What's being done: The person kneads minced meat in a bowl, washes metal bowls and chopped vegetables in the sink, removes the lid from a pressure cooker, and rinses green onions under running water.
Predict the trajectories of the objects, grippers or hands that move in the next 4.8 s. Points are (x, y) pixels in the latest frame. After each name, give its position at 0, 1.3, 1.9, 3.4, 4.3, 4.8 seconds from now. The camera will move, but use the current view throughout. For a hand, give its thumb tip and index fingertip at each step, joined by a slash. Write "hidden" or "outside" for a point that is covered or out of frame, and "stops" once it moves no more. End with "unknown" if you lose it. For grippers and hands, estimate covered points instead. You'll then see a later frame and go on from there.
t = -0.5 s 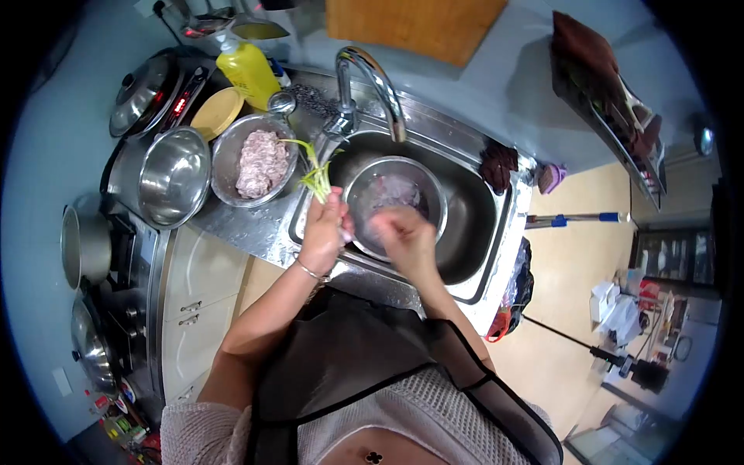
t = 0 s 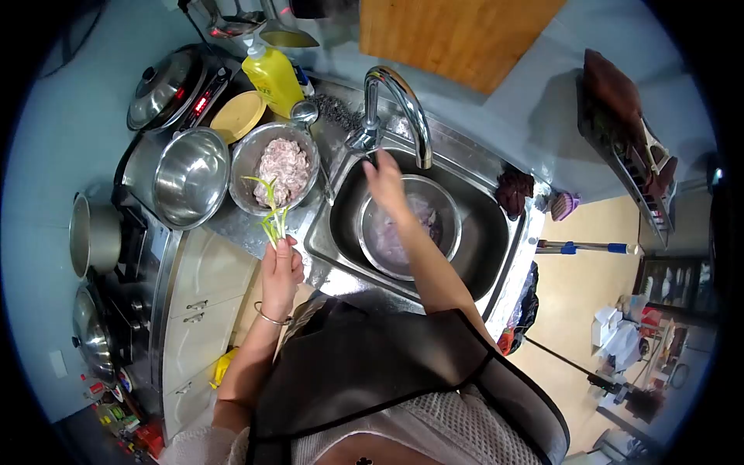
bunch of green onions: (277, 230) (403, 184) (382, 177) hidden hidden (368, 160)
left hand: (283, 239)/(294, 243) (400, 174)/(416, 174) (397, 182)/(400, 183) (404, 195)/(413, 176) (403, 190)/(405, 189) (367, 148)/(373, 150)
right hand: (366, 167)/(375, 155) (431, 194)/(426, 192) (492, 202)/(491, 197) (421, 177)/(427, 175) (444, 187)/(452, 180) (434, 256)/(440, 258)

